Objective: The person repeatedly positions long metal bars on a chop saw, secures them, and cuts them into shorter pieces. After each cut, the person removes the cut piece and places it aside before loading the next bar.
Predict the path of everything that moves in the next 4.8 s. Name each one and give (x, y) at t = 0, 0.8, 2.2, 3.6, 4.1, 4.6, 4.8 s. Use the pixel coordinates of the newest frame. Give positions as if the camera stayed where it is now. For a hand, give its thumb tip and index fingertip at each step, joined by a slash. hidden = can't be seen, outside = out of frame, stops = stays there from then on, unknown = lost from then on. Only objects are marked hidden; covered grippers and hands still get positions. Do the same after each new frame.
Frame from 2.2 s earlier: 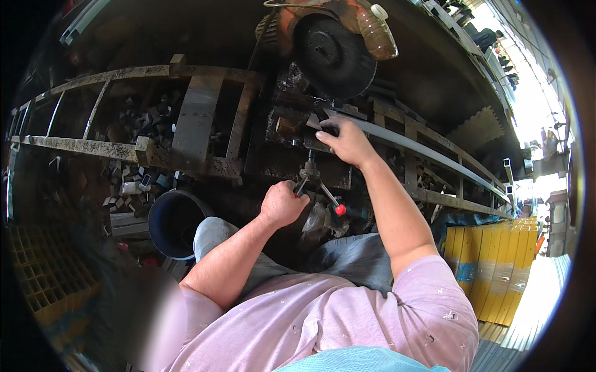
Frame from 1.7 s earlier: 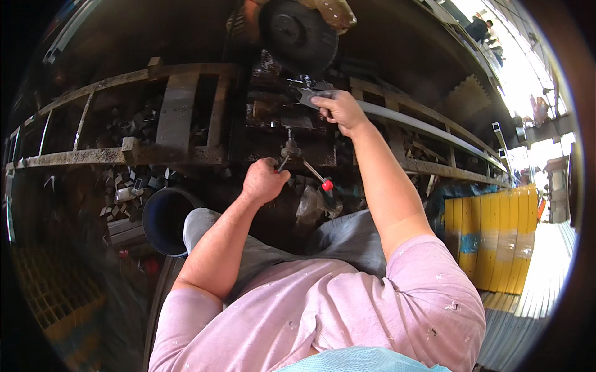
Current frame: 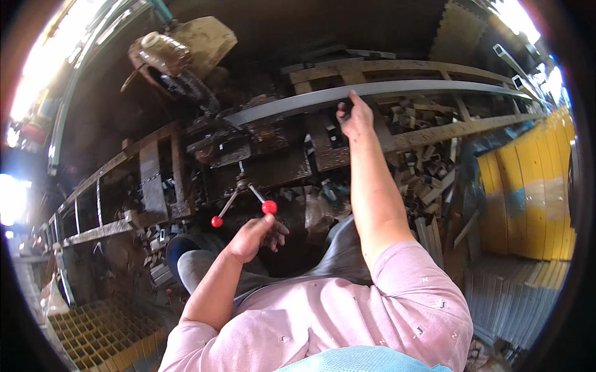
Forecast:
long grey square metal tube: (372, 89) (387, 98) (238, 130) (217, 131) (210, 132) (187, 143) (188, 143)
left hand: (270, 213)/(284, 231) (249, 125)/(259, 104) (147, 175)/(146, 156) (170, 158)/(171, 143) (159, 164)/(158, 154) (160, 161)/(158, 149) (132, 173)/(126, 165)
right hand: (351, 89)/(346, 94) (306, 109)/(300, 111) (319, 98)/(307, 107) (339, 90)/(328, 100) (353, 98)/(342, 108) unknown

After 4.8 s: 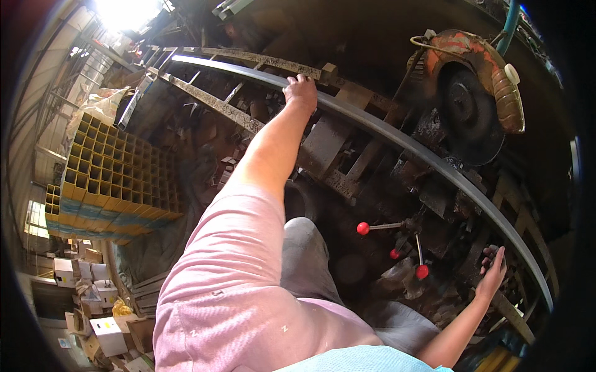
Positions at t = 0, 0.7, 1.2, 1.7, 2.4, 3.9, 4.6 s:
long grey square metal tube: (391, 133) (388, 133) (414, 147) (367, 126) (374, 120) (424, 150) (424, 150)
three-spoke vise handle with red knobs: (411, 225) (411, 225) (411, 225) (420, 219) (423, 220) (411, 224) (412, 226)
left hand: (308, 95)/(308, 82) (319, 100)/(324, 92) (307, 115)/(309, 94) (288, 224)/(288, 210) (366, 120)/(366, 111) (401, 242)/(381, 228) (404, 253)/(385, 241)
right hand: (503, 247)/(492, 247) (485, 237)/(477, 237) (406, 263)/(415, 260) (374, 220)/(372, 230) (414, 254)/(419, 259) (405, 251)/(423, 252) unknown

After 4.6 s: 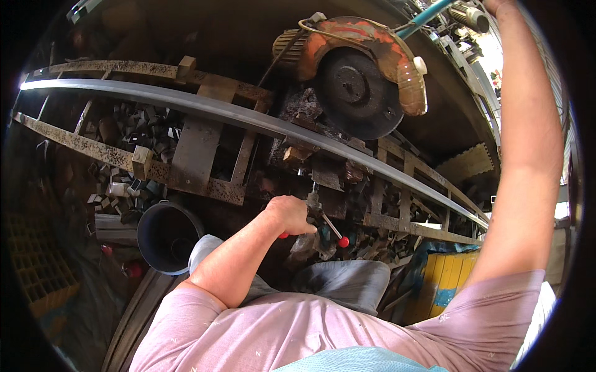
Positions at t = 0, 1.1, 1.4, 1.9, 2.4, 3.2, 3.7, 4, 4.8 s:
orange chop saw head with teal lever: (356, 70) (358, 90) (356, 92) (356, 97) (357, 99) (357, 102) (355, 102) (355, 104) (357, 110)
three-spoke vise handle with red knobs: (314, 206) (308, 201) (306, 198) stops
left hand: (315, 232)/(291, 227) (307, 234)/(289, 225) (306, 234)/(286, 217) stops

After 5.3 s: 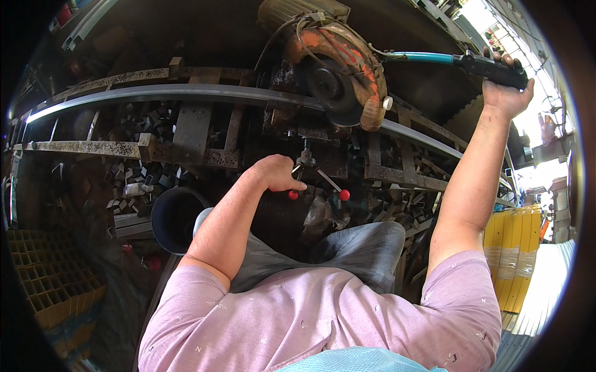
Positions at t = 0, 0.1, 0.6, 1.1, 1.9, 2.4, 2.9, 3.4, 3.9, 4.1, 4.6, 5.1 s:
orange chop saw head with teal lever: (335, 71) (335, 71) (335, 72) (336, 72) (334, 71) (324, 41) (323, 35) (317, 35) stops
three-spoke vise handle with red knobs: (305, 162) (306, 162) (306, 162) (306, 162) (306, 163) (308, 165) (310, 164) (302, 161) (284, 160) (298, 162) (303, 168) (303, 168)
left hand: (303, 190)/(284, 177) (304, 190)/(283, 178) (304, 190)/(284, 178) (304, 190)/(284, 178) (305, 194)/(286, 183) (308, 188)/(289, 189) (309, 192)/(292, 191) (294, 182)/(279, 174) (313, 192)/(305, 190) (338, 181)/(338, 192) (225, 97)/(227, 104) (207, 84)/(207, 89)

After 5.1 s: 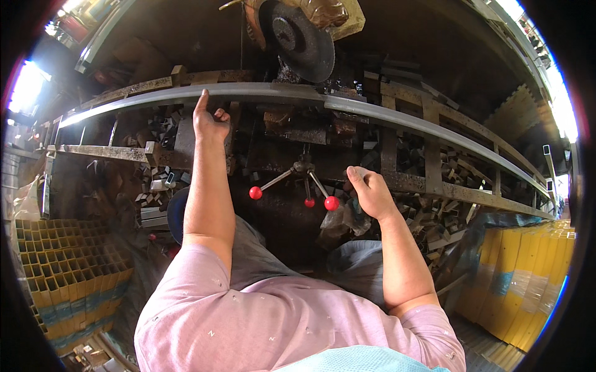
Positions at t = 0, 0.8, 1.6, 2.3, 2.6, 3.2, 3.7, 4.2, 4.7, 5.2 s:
grey square metal tube section: (186, 91) (164, 122) (174, 183) (235, 149) (265, 130) (289, 110) (249, 74) (170, 32) outside outside
left hand: (204, 89)/(208, 93) (183, 118)/(202, 111) (84, 188)/(93, 149) (186, 189)/(224, 154) (235, 138)/(273, 123) (267, 131)/(262, 98) (237, 255)/(228, 240) (233, 279)/(226, 265) (232, 273)/(226, 262) (234, 268)/(229, 259)
right hand: (349, 168)/(355, 185) (288, 160)/(297, 125) (432, 301)/(447, 287) (407, 364)/(411, 352) (394, 366)/(401, 355) (364, 348)/(375, 337) (243, 245)/(269, 249) (125, 151)/(131, 165) (81, 190)/(110, 187) (365, 174)/(338, 179)

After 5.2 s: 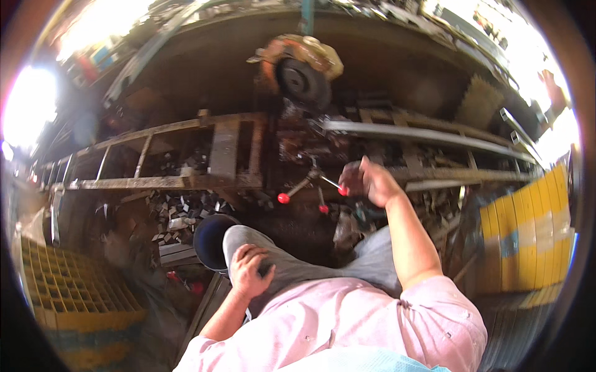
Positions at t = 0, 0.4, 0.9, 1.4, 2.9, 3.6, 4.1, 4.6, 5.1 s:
long grey square metal tube: (433, 136) (425, 135) (432, 132) (451, 142) (343, 129) (327, 125) (291, 131) (284, 130) (282, 127)
left hand: (271, 267)/(267, 258) (272, 262)/(267, 253) (282, 241)/(280, 232) (337, 150)/(344, 126) (224, 142)/(228, 128) (257, 140)/(259, 128) (192, 143)/(187, 135) (232, 138)/(233, 127) (247, 138)/(248, 125)
right hand: (363, 162)/(345, 172) (400, 136)/(388, 137) (388, 129)/(384, 133) (387, 137)/(376, 141) (381, 128)/(365, 135) (398, 129)/(386, 135) (396, 134)/(388, 139) (387, 136)/(381, 141) (377, 143)/(374, 147)

